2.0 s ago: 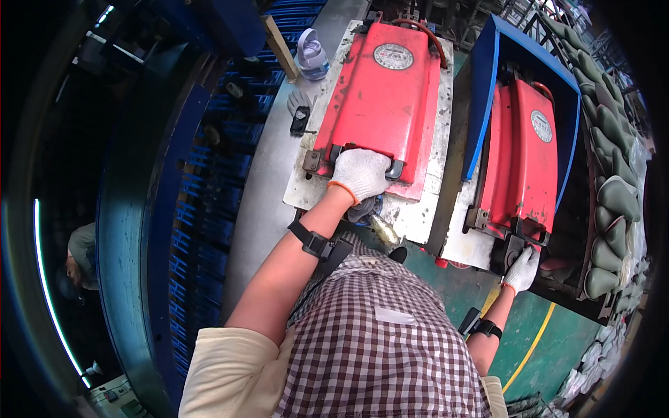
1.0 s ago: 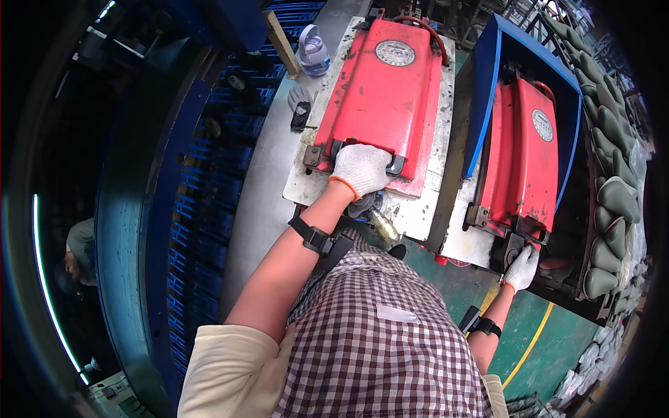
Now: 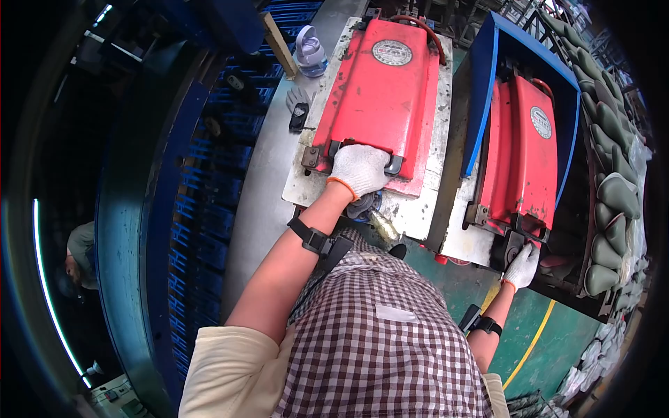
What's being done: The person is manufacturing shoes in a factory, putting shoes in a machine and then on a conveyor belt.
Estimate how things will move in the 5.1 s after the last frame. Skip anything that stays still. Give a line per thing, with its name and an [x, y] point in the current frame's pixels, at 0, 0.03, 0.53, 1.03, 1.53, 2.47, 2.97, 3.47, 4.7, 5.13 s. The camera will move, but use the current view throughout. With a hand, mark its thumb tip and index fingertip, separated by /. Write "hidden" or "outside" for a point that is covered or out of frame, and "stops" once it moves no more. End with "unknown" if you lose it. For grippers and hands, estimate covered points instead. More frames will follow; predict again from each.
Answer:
red press lid: [379, 99] [380, 99] [380, 99] [380, 99] [380, 99] [379, 99] [380, 100] [378, 99] [404, 4] [386, 23]
cam latch with tape-wrapped handle: [376, 218] [376, 218] [376, 218] [376, 218] [376, 218] [376, 218] [370, 212] [359, 211] [322, 213] [322, 213]
black leather shoe on a last: hidden hidden hidden hidden hidden hidden hidden hidden [384, 101] [356, 147]
left hand: [382, 171]/[379, 167] [383, 171]/[379, 167] [384, 171]/[379, 167] [383, 170]/[378, 167] [382, 171]/[378, 166] [383, 171]/[378, 167] [387, 171]/[380, 166] [389, 174]/[379, 168] [383, 27]/outside [298, 141]/[318, 135]

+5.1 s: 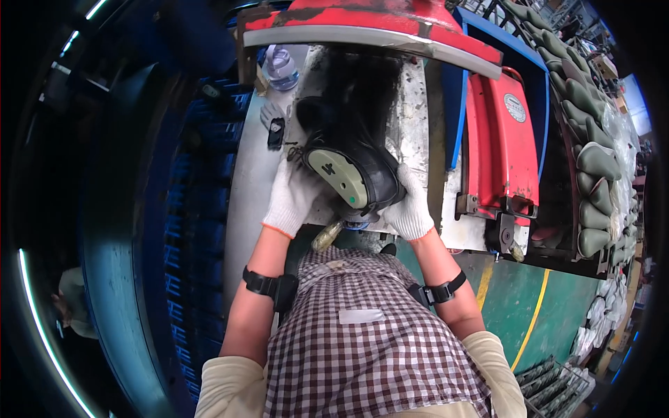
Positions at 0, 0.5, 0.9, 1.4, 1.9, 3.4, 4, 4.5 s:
black leather shoe on a last: [345, 157] [300, 200] [287, 214] [279, 221] [265, 213] [250, 215] [210, 197] [195, 182]
left hand: [284, 158]/[303, 149] [252, 177]/[279, 164] [236, 195]/[259, 180] [231, 209]/[249, 193] [215, 218]/[252, 192] [243, 239]/[253, 217] [207, 181]/[205, 184] [210, 190]/[187, 189]
right hand: [404, 164]/[380, 148] [334, 187]/[305, 201] [321, 189]/[289, 212] [320, 198]/[287, 221] [310, 205]/[288, 208] [263, 214]/[267, 199] [348, 195]/[348, 187] [342, 196]/[342, 189]

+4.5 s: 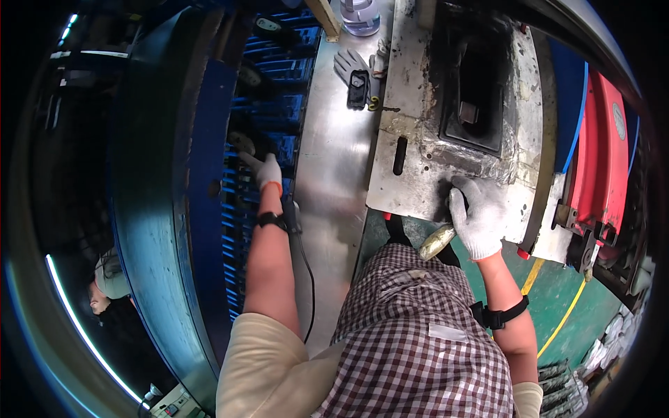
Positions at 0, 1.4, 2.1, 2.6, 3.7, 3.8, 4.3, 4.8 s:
cam latch with tape-wrapped handle: [589, 261] [569, 260] [580, 263] stops
black leather shoe on a last: hidden hidden [596, 166] [567, 214] [477, 245] [466, 228] [408, 233] [388, 267]
left hand: [270, 154]/[240, 153] [597, 244]/[609, 235] unknown
right hand: [459, 191]/[459, 181] [552, 278]/[568, 267] [595, 174]/[607, 163] [597, 246]/[578, 218] [534, 230]/[486, 259] [529, 215]/[478, 241] [466, 229]/[414, 265] [435, 263]/[401, 279]

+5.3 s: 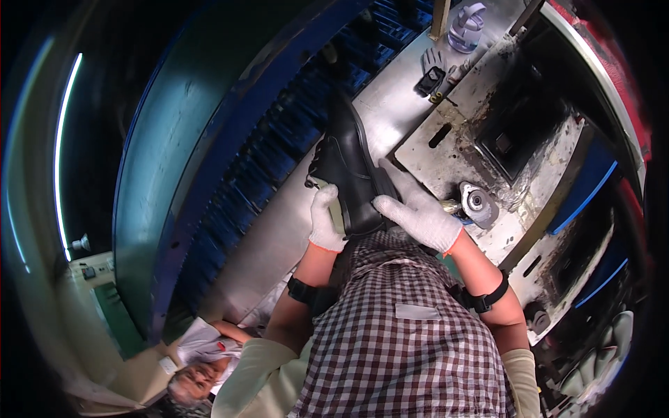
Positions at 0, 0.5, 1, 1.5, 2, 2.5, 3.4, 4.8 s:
black leather shoe on a last: [347, 167] [303, 119] [302, 92] [309, 72] [326, 61] [335, 62] hidden [358, 42]
left hand: [330, 185]/[351, 167] [305, 101]/[302, 104] [308, 99]/[288, 100] [319, 78]/[301, 63] [338, 60]/[337, 65] [343, 65]/[344, 66] [386, 49]/[367, 35] [358, 35]/[350, 34]
right hand: [379, 204]/[386, 161] [462, 193]/[470, 180] [466, 193]/[473, 184] [466, 190]/[474, 181] [463, 197]/[471, 186] [463, 198]/[471, 188] [461, 200]/[469, 192] [459, 199]/[466, 189]

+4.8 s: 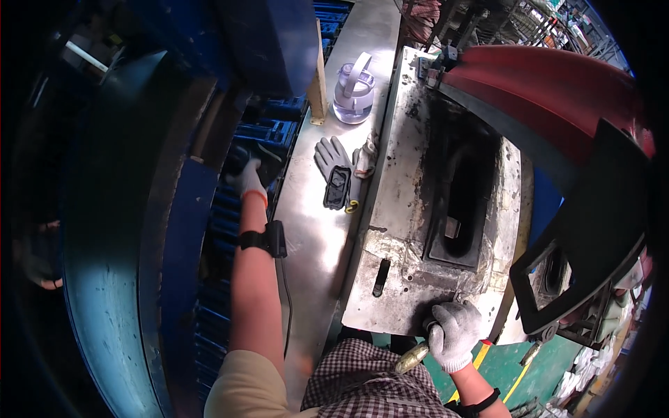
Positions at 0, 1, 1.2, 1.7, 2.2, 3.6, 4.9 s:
cam latch with tape-wrapped handle: [418, 350] [418, 350] [418, 350] [418, 350] [418, 350] [430, 323] [430, 326]
black leather shoe on a last: [251, 162] [229, 241] [211, 251] [229, 231] hidden hidden hidden
left hand: [247, 155]/[238, 155] [230, 238]/[207, 238] [218, 252]/[201, 248] [217, 246]/[223, 234] [291, 107]/[292, 109] [408, 346]/[397, 320] [350, 354]/[354, 344]
right hand: [433, 325]/[436, 311] [440, 327]/[442, 313] [438, 326]/[439, 312] [439, 324]/[441, 310] [444, 323]/[447, 309] [467, 324]/[465, 306] [505, 308]/[491, 293]

